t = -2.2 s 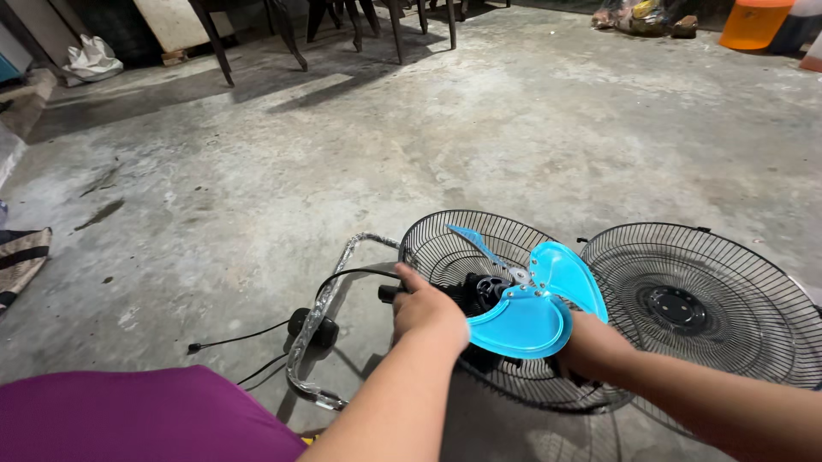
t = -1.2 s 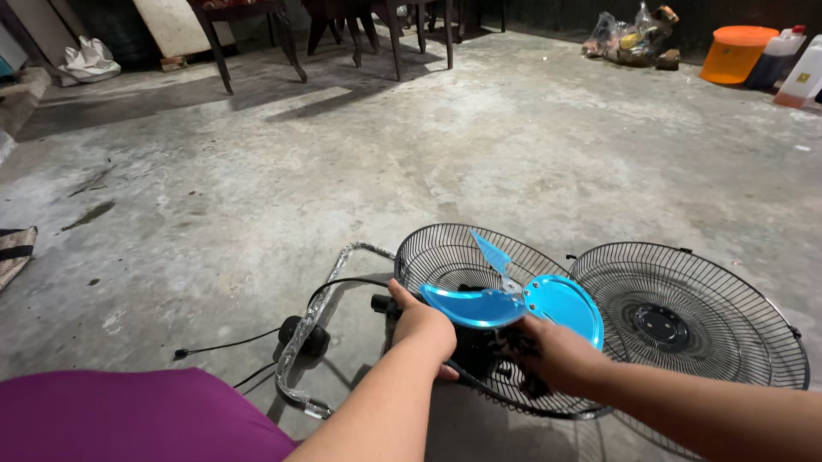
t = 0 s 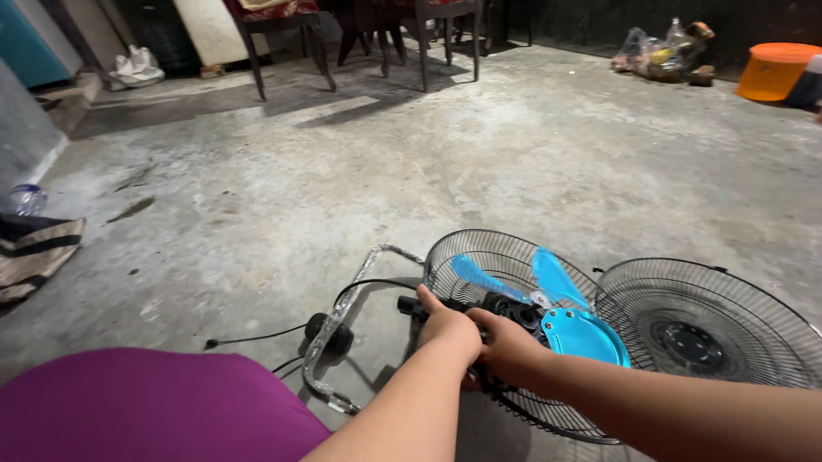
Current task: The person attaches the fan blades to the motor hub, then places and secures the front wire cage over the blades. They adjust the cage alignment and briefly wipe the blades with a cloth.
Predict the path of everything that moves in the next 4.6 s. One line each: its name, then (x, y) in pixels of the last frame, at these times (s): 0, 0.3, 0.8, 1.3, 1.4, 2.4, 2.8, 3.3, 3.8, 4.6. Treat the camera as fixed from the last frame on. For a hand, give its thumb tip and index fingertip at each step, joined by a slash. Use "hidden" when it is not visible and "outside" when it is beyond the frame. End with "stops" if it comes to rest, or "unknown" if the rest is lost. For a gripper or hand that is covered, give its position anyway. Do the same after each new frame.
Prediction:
black and white patterned cloth: (489, 366) (534, 390) (598, 405) (492, 366) (494, 371) (541, 406) (513, 382) (577, 400) (543, 371) (549, 395)
left hand: (457, 323)/(414, 287) (443, 325)/(401, 285) (448, 337)/(403, 289) (470, 332)/(411, 285) (459, 322)/(410, 287) (453, 334)/(413, 291) (455, 330)/(417, 290) (449, 324)/(411, 281) (450, 327)/(410, 287) (428, 293)/(432, 325)
right hand: (461, 353)/(456, 330) (542, 398)/(529, 381) (600, 394)/(595, 379) (468, 341)/(468, 310) (465, 341)/(466, 304) (522, 409)/(523, 396) (508, 392)/(507, 380) (563, 405)/(565, 390) (535, 374)/(543, 361) (539, 408)/(524, 398)

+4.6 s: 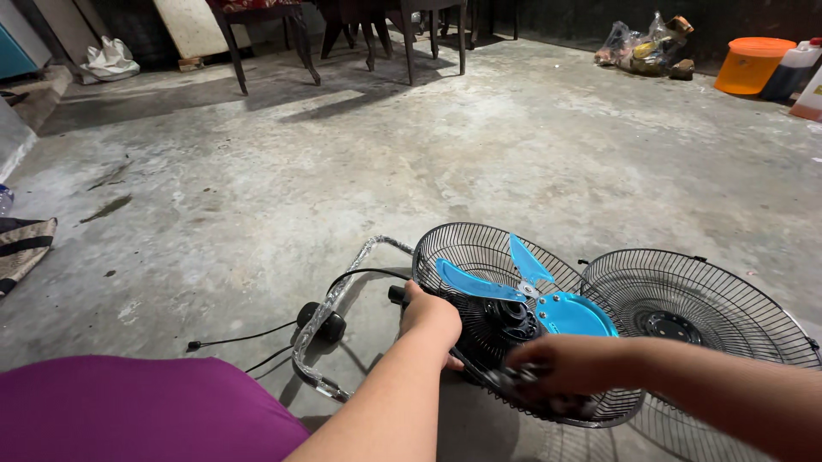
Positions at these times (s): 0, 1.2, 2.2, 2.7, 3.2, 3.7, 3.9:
black and white patterned cloth: (533, 385) (679, 414) (586, 296) (522, 257) (479, 303) (397, 251) (410, 231)
left hand: (409, 289)/(415, 321) (446, 317)/(393, 276) (463, 304)/(434, 258) (428, 290)/(414, 281) (411, 282)/(403, 278) (430, 301)/(409, 280) (432, 308)/(406, 284)
right hand: (523, 398)/(509, 389) (657, 382)/(655, 387) (572, 280)/(572, 265) (508, 241)/(512, 232) (442, 290)/(438, 283) (391, 258)/(387, 245) (396, 229)/(403, 220)

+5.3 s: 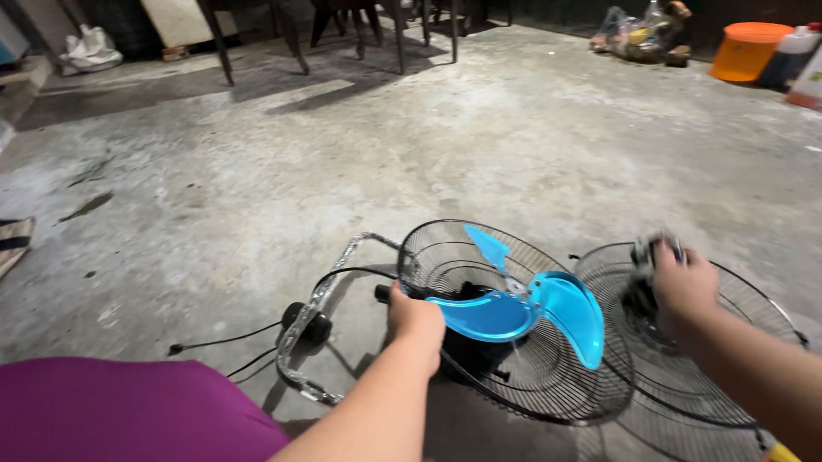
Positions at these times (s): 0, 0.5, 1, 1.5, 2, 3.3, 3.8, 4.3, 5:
electric fan with blue blades: (491, 316) (538, 312) (543, 298) (564, 395) stops
black front wire cage: (655, 321) (655, 321) (652, 326) (705, 292) (789, 190) (659, 154) (631, 176) (553, 165) (578, 138)
black and white patterned cloth: (649, 282) (618, 450) stops
left hand: (419, 306)/(397, 280) (423, 310)/(398, 279) (428, 296)/(379, 266) (429, 269)/(378, 247) (449, 259)/(410, 217) (428, 192)/(472, 197) (414, 190)/(461, 177) (403, 199)/(437, 182) (429, 211)/(465, 189)
right hand: (660, 243)/(663, 250) (634, 383)/(650, 382) (653, 393)/(637, 385) (717, 323)/(702, 320) outside outside outside/(802, 181) (784, 192)/(767, 200) outside/(715, 219)

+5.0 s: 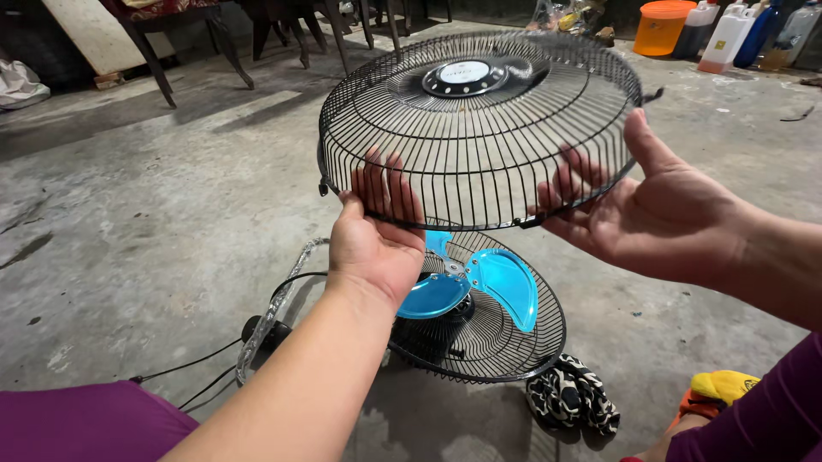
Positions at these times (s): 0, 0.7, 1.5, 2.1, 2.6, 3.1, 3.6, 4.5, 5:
black front wire cage: (473, 109) (521, 84) (518, 108) (491, 143) (492, 151) (490, 147) (486, 144) (438, 106) (496, 86)
left hand: (345, 185)/(370, 160) (422, 151)/(450, 134) (317, 140)/(376, 109) (305, 162)/(370, 139) (308, 165)/(371, 141) (299, 163)/(362, 137) (291, 161)/(356, 134) (266, 161)/(310, 122) (279, 150)/(364, 150)
right hand: (634, 114)/(565, 158) (666, 138)/(687, 150) (696, 63)/(689, 103) (583, 160)/(564, 140) (577, 187)/(563, 171) (700, 80)/(696, 72) (677, 104)/(687, 145) (616, 149)/(593, 154) (669, 119)/(638, 120)

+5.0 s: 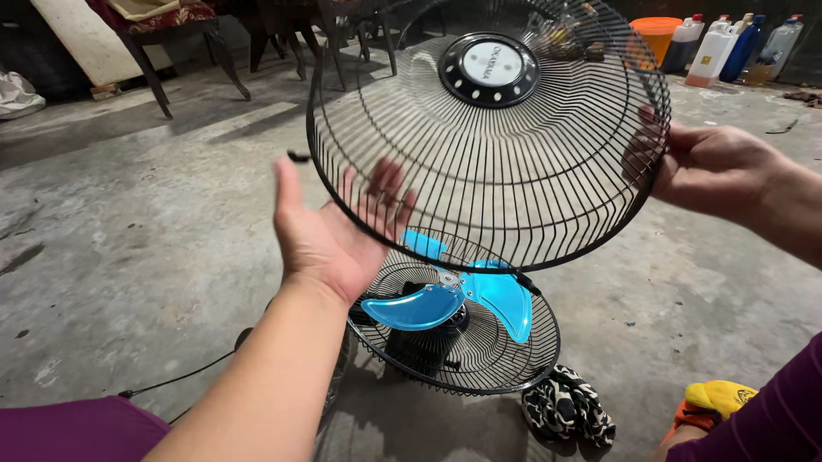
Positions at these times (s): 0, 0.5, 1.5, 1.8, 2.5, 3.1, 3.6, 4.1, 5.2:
black front wire cage: (489, 100) (529, 117) (526, 164) (511, 193) (486, 272) (479, 293) (473, 293) (467, 287) (459, 280)
left hand: (273, 165)/(359, 164) (312, 138)/(342, 143) (347, 188)/(359, 200) (364, 203)/(364, 216) (393, 241)/(359, 256) (398, 236)/(397, 249) (388, 239)/(385, 247) (381, 235)/(356, 241) (364, 239)/(362, 248)
right hand: (660, 131)/(630, 132) (702, 97)/(683, 104) (688, 133)/(665, 141) (657, 170)/(642, 177) (580, 287)/(575, 286) (568, 330)/(565, 329) (559, 327)/(559, 324) (555, 317)/(552, 320) (546, 302)/(545, 303)

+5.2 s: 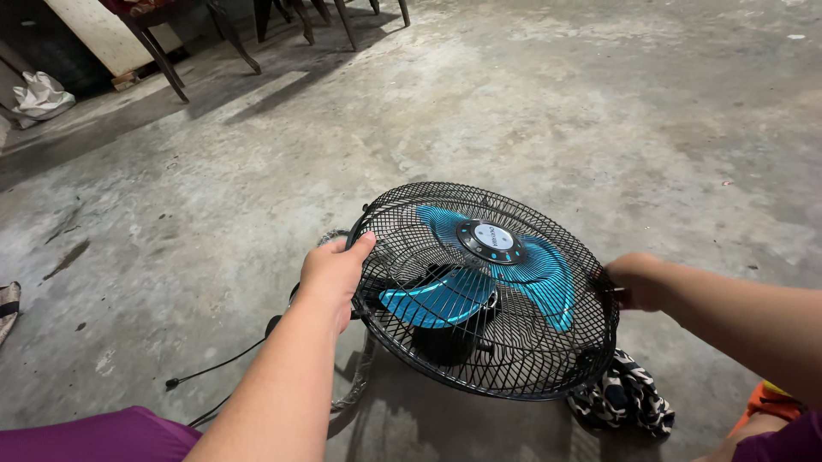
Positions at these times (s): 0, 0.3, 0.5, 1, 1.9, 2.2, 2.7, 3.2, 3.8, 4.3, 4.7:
electric fan with blue blades: (467, 296) (467, 295) (467, 295) (466, 294) (456, 278) (456, 278) (456, 278) (464, 280) (468, 285) stops
black front wire cage: (488, 266) (488, 265) (485, 264) (482, 266) (472, 256) (471, 257) (475, 255) (482, 254) stops
left hand: (372, 234)/(372, 242) (363, 239)/(347, 245) (359, 254)/(348, 244) (347, 293)/(355, 283) (343, 282)/(352, 286) (341, 287)/(348, 300) (335, 292)/(347, 294) (349, 286)/(353, 288) (355, 288)/(357, 288) stops
right hand: (592, 279)/(590, 281) (591, 278)/(588, 281) (593, 276)/(590, 278) (600, 280)/(590, 281) (562, 266)/(570, 287) (563, 267)/(568, 291) (607, 259)/(591, 279) (591, 275)/(587, 277) stops

